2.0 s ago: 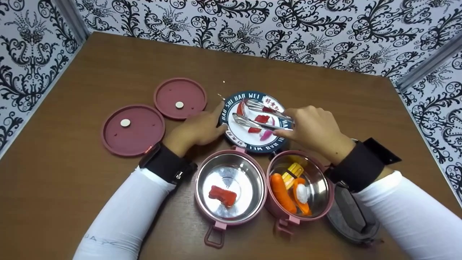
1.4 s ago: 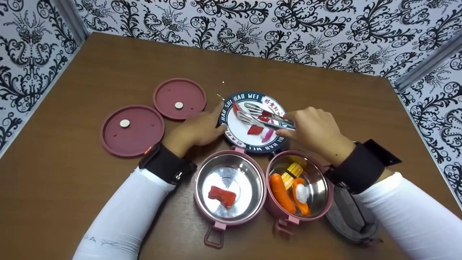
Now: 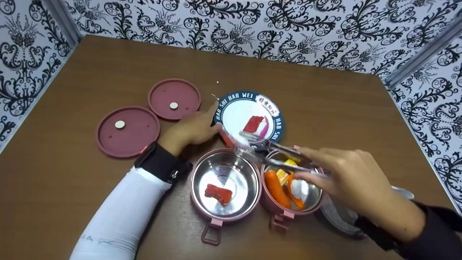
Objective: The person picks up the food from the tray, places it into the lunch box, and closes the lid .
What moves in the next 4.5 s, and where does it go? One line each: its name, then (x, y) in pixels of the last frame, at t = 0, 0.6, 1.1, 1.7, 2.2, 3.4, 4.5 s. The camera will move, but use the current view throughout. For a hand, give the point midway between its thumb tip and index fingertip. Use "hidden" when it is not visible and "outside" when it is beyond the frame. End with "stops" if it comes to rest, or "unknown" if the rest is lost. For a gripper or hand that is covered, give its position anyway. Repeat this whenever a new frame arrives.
metal tongs with white handles: (307, 165) (307, 190) (308, 189) (315, 156) (307, 136) (302, 132) (310, 138)
red-topped toy sushi: (231, 140) (227, 173) (221, 186) stops
right hand: (296, 166) (288, 193) (292, 190) (301, 159) (297, 137) (292, 137) (297, 140)

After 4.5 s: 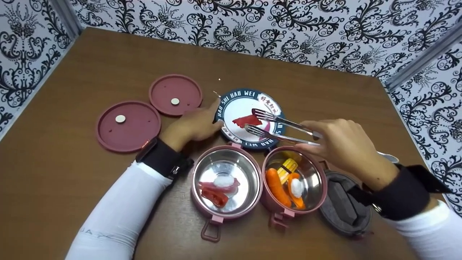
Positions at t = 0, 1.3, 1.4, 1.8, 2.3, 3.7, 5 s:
metal tongs with white handles: (312, 137) (312, 161) (312, 159) (312, 154) (313, 140) (310, 138) (323, 179)
red toy meat slice: (247, 121) (221, 168) stops
magenta-topped toy sushi: (265, 126) (265, 126) (265, 126) (265, 126) (265, 126) (261, 123) (245, 143)
right hand: (299, 140) (297, 161) (298, 159) (297, 153) (302, 140) (301, 142) (309, 175)

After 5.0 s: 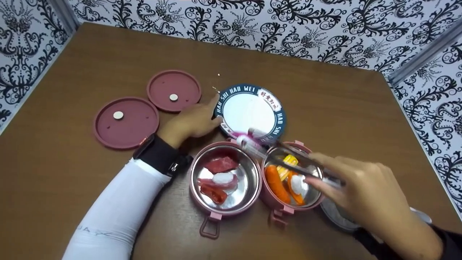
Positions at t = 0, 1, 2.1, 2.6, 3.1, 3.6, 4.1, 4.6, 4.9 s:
metal tongs with white handles: (323, 176) (332, 172) (367, 143) (358, 141) (358, 143) (359, 145) stops
magenta-topped toy sushi: (244, 139) (239, 175) stops
right hand: (308, 172) (321, 169) (362, 140) (354, 141) (355, 148) (355, 148) (355, 148) (355, 147) (359, 139)

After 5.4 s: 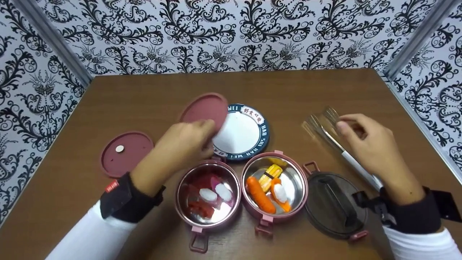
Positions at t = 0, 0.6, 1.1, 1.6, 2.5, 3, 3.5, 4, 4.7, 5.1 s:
round pink lid with white valve: (203, 118) (268, 168) (276, 182) (277, 183) (274, 183) stops
left hand: (211, 142) (274, 199) (282, 211) (267, 189) (259, 179) stops
right hand: (340, 123) (297, 153) (294, 164) (294, 164) (278, 185) (272, 187) (269, 189) stops

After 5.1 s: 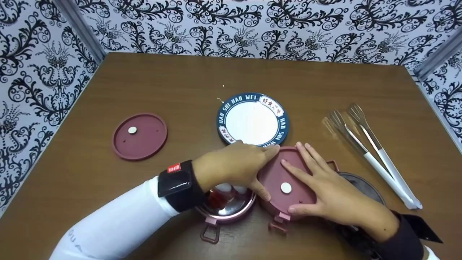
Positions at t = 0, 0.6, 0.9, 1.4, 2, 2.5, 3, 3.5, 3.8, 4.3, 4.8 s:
round pink lid with white valve: (139, 136) (139, 136) (139, 136) (139, 136) (143, 140) (142, 140) (143, 137) (156, 132) (179, 144) (205, 170) (214, 176)
left hand: (277, 175) (229, 118) (170, 104) (140, 112) (138, 122) (135, 130) (129, 122) (145, 114) (171, 123) (201, 143) (208, 150)

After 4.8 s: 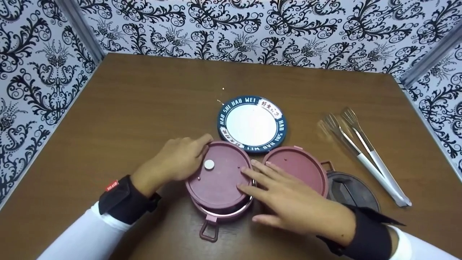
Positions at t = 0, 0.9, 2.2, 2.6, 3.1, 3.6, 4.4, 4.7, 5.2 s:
round pink lid with white valve: (219, 174) (223, 182) (225, 183) (225, 184) (225, 183) (225, 183) (218, 180) (211, 173) (217, 165)
shallow pink steel-lined lunch box tier: (222, 187) (222, 187) (222, 187) (222, 187) (222, 187) (222, 187) (218, 185) (211, 178) (217, 170)
left hand: (211, 150) (219, 155) (241, 182) (241, 182) (240, 183) (244, 185) (240, 191) (225, 190) (220, 191)
right hand: (246, 205) (238, 191) stops

